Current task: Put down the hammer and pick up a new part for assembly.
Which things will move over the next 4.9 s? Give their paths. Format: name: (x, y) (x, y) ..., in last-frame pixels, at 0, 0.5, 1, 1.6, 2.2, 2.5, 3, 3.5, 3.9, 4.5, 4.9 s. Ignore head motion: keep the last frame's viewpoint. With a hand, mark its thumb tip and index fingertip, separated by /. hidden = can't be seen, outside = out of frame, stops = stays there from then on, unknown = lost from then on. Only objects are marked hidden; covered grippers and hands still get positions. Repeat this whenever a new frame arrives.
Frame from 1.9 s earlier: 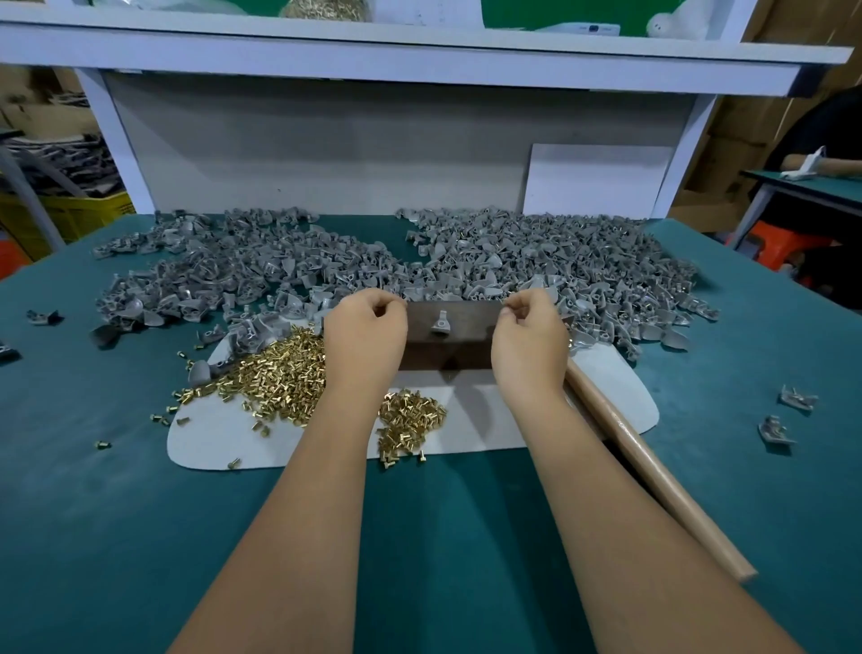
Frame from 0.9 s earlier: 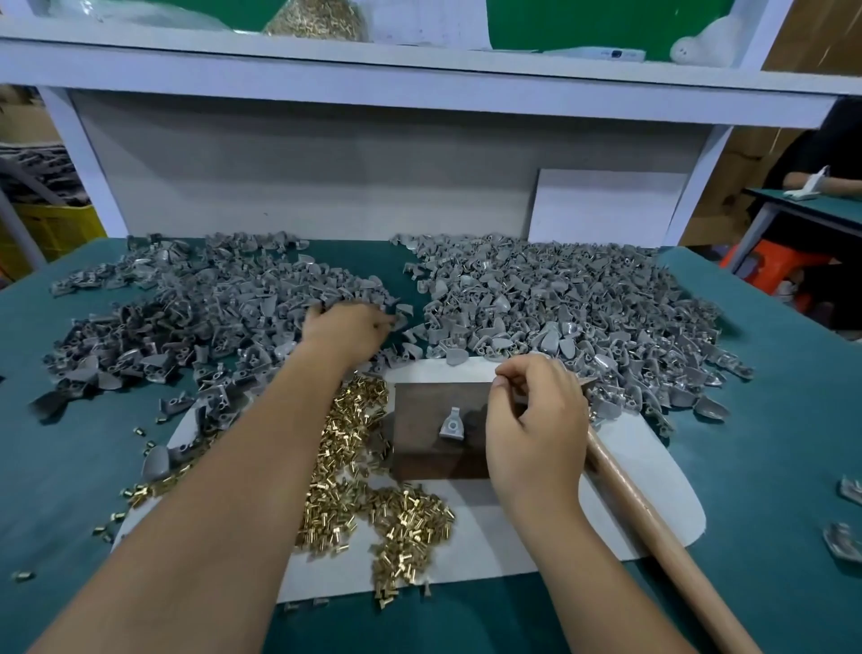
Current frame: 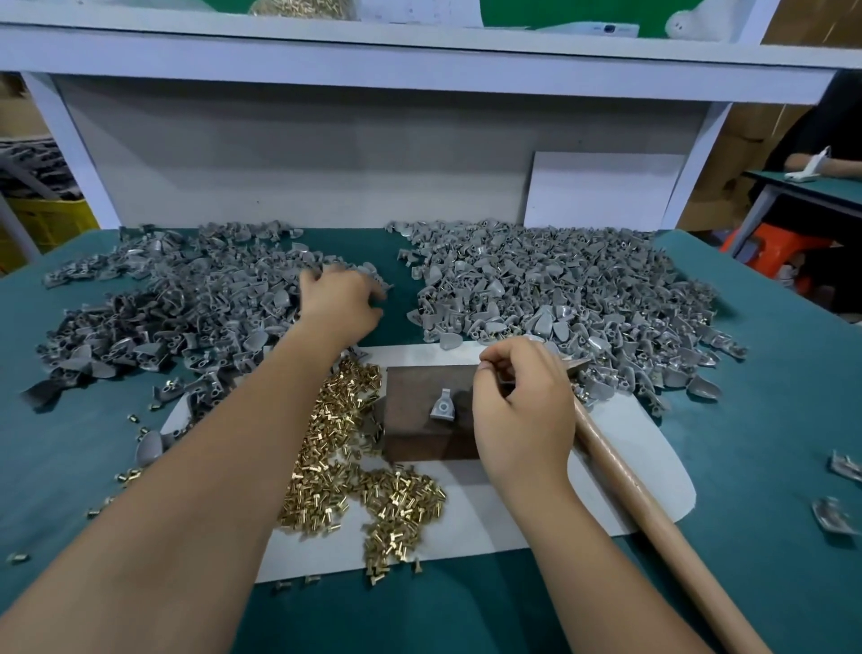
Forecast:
small gray clip part: (450, 341) (450, 341) (450, 341) (460, 342) (457, 340) (382, 324) hidden hidden hidden hidden hidden
left hand: (372, 306)/(376, 303) (400, 311)/(404, 306) (382, 297)/(410, 302) (461, 330)/(445, 341) (455, 347)/(468, 327) (381, 319)/(384, 319) (420, 312)/(446, 255) (441, 314)/(471, 276) (488, 308)/(485, 304) (456, 298)/(466, 297) (477, 267)/(497, 252)

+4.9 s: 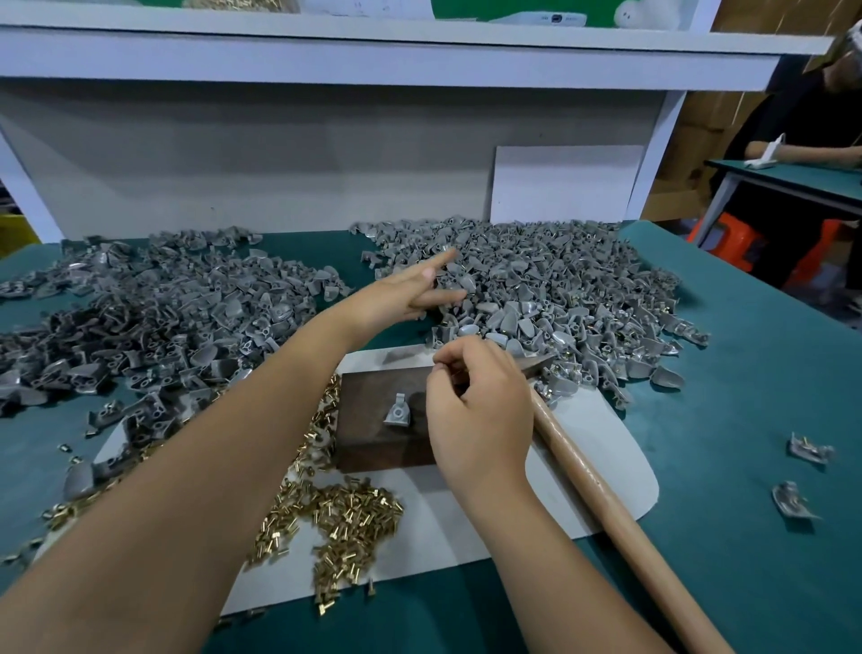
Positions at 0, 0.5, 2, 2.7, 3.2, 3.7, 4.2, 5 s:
small gray clip part: (397, 411) (397, 411) (421, 389) stops
left hand: (434, 266)/(456, 250) (371, 313)/(397, 328) (417, 390)/(418, 388) (413, 393)/(417, 389) (420, 388)/(418, 385) (415, 385)/(424, 381) (416, 387)/(420, 382) (422, 383)/(425, 385)
right hand: (441, 370)/(432, 369) (445, 364)/(431, 353) (429, 376)/(425, 379) (432, 380)/(426, 389) (431, 380)/(428, 391) (428, 374)/(427, 388) (427, 369)/(420, 377) (434, 366)/(427, 380)

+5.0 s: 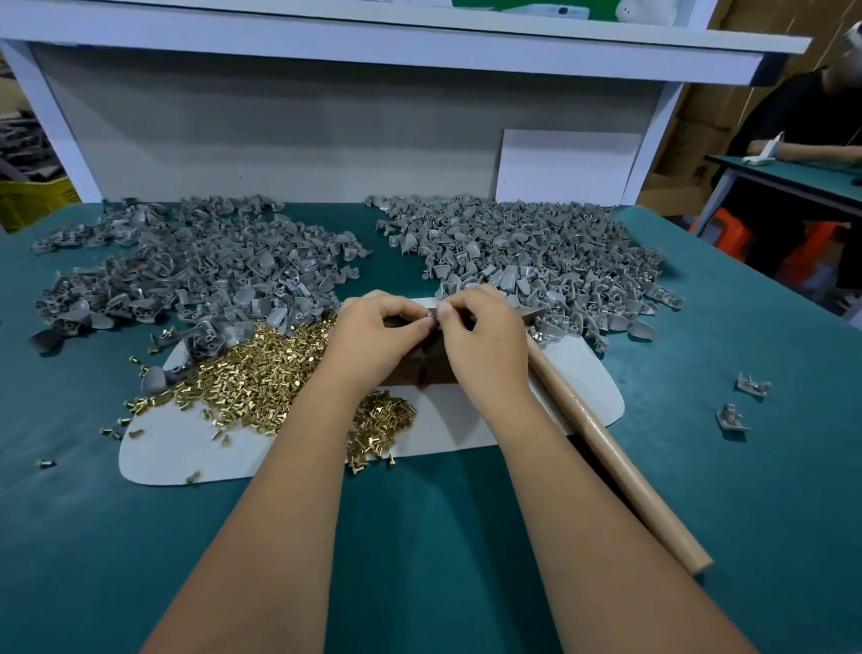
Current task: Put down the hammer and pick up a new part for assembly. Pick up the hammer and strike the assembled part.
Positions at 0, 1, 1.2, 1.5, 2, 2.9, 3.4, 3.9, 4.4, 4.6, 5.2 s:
wooden-handled hammer: (590, 429) (590, 429) (590, 429) (589, 410) (606, 356) (589, 340) (597, 370) (578, 371) (570, 377) (566, 389) (602, 410)
left hand: (433, 317)/(436, 316) (433, 320)/(436, 317) (430, 316)/(434, 315) (432, 310)/(431, 309) (425, 319)/(429, 321) (427, 321)/(428, 323) (428, 318)/(432, 322) (427, 317)/(428, 326) (429, 314)/(430, 325) (428, 314)/(429, 325) (421, 302)/(429, 307)
right hand: (444, 302)/(438, 315) (461, 293)/(442, 302) (468, 301)/(451, 296) (552, 383)/(573, 382) (563, 330)/(567, 294) (537, 319)/(523, 257) (529, 330)/(503, 274) (528, 336)/(512, 279) (527, 338)/(513, 282) (515, 355)/(500, 303) (567, 359)/(581, 375)

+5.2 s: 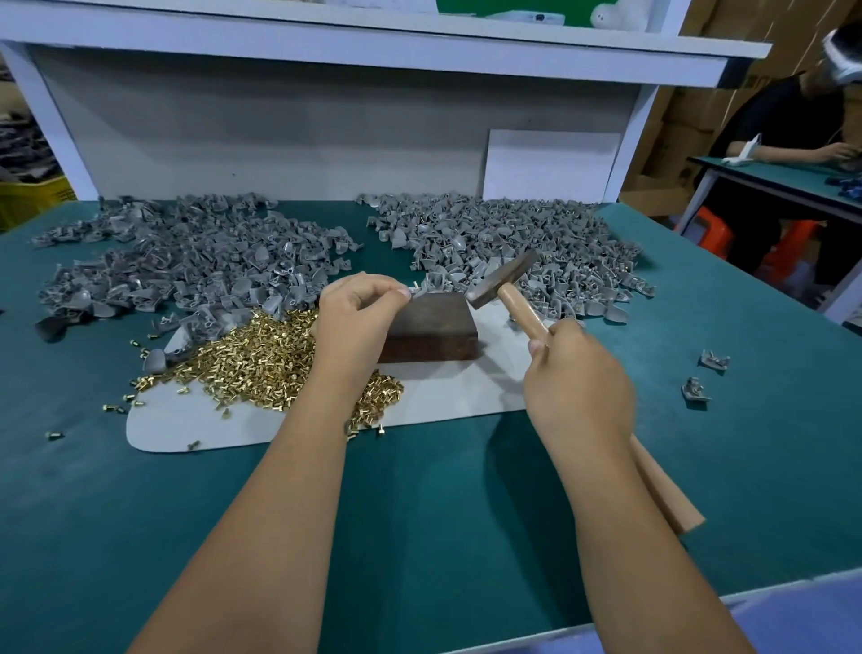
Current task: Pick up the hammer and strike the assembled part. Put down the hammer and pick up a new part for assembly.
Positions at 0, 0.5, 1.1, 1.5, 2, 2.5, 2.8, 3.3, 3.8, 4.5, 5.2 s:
wooden-handled hammer: (568, 373) (560, 383) (561, 390) (562, 397) (562, 397) (562, 397) (562, 397) (562, 397) (562, 397) (562, 397) (576, 351)
small gray clip part: (418, 290) (418, 288) (419, 293) (417, 293) (419, 297) (421, 305) (424, 309) (423, 299) (422, 301) (420, 299) (424, 310)
left hand: (408, 285)/(415, 290) (407, 286)/(415, 293) (411, 292)/(415, 297) (410, 295)/(414, 295) (416, 301)/(420, 303) (419, 308)/(423, 313) (421, 307)/(423, 314) (408, 287)/(418, 296) (411, 283)/(416, 287) (409, 292)/(413, 295) (415, 303)/(413, 313)
right hand: (544, 338)/(556, 351) (536, 348)/(544, 362) (465, 270)/(447, 277) (429, 274)/(411, 276) (424, 293)/(415, 301) (434, 301)/(434, 311) (439, 302)/(436, 313) (441, 294)/(421, 299) (434, 294)/(420, 296) (434, 300)/(429, 282) (544, 321)/(534, 296)

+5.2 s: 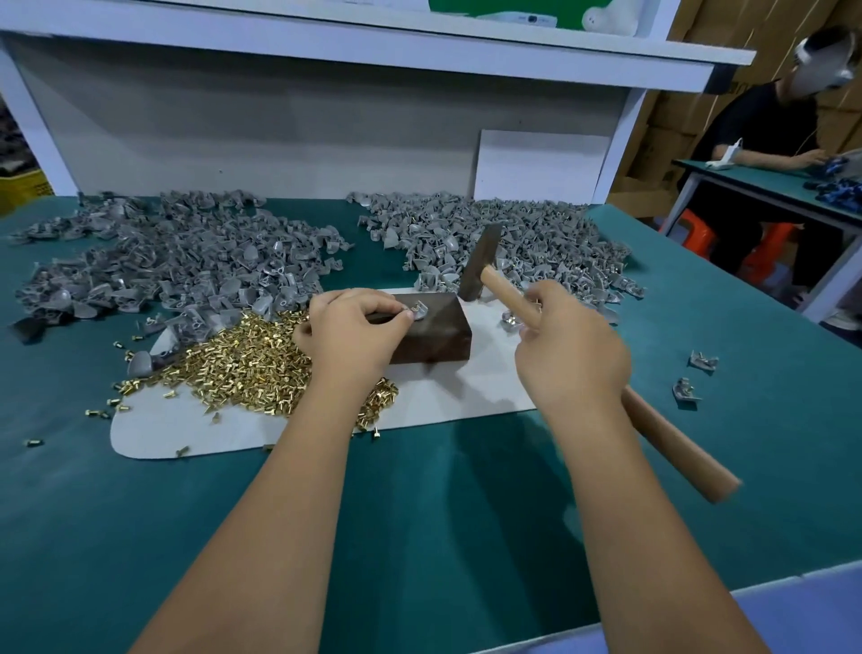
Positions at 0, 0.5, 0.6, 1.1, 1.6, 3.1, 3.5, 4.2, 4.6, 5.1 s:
wooden-handled hammer: (576, 353) (556, 343) (554, 343) (552, 337) (580, 353) (568, 399) stops
left hand: (410, 304)/(408, 314) (409, 303)/(407, 310) (409, 304)/(407, 310) (408, 303)/(404, 307) (405, 298)/(407, 312) (303, 311)/(316, 272) (298, 327)/(293, 282) (300, 316)/(315, 281) (284, 291)/(307, 275) (333, 284)/(343, 272)
right hand: (539, 322)/(529, 297) (502, 306)/(469, 245) (494, 309)/(461, 249) (509, 302)/(473, 228) (543, 306)/(532, 279) (425, 285)/(407, 263) (312, 382)/(323, 362) (343, 349)/(332, 348) (403, 301)/(386, 296) (439, 284)/(428, 278)

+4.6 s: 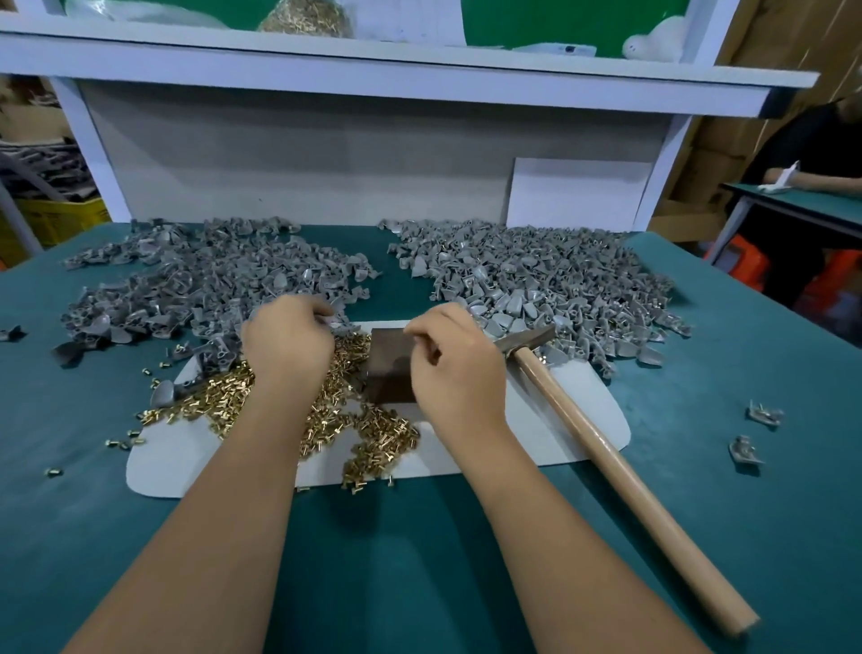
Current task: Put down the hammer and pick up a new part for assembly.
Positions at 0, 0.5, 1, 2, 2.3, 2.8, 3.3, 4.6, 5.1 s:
small gray clip part: (337, 324) (337, 322) (426, 338) (437, 339) (433, 343) (431, 343) (428, 341) (431, 341) (436, 339)
left hand: (307, 322)/(332, 306) (356, 317)/(367, 305) (420, 345)/(432, 339) (421, 340)/(434, 326) (420, 345)/(432, 338) (422, 348)/(430, 344) (426, 350)/(430, 346) (426, 344)/(430, 340) (422, 332)/(426, 334)
right hand: (426, 339)/(409, 333) (465, 321)/(454, 315) (460, 326)/(454, 318) (451, 326)/(441, 326) (443, 332)/(435, 335) (439, 338)/(432, 338) (435, 335)/(433, 340) (440, 334)/(435, 340) (462, 325)/(438, 325)

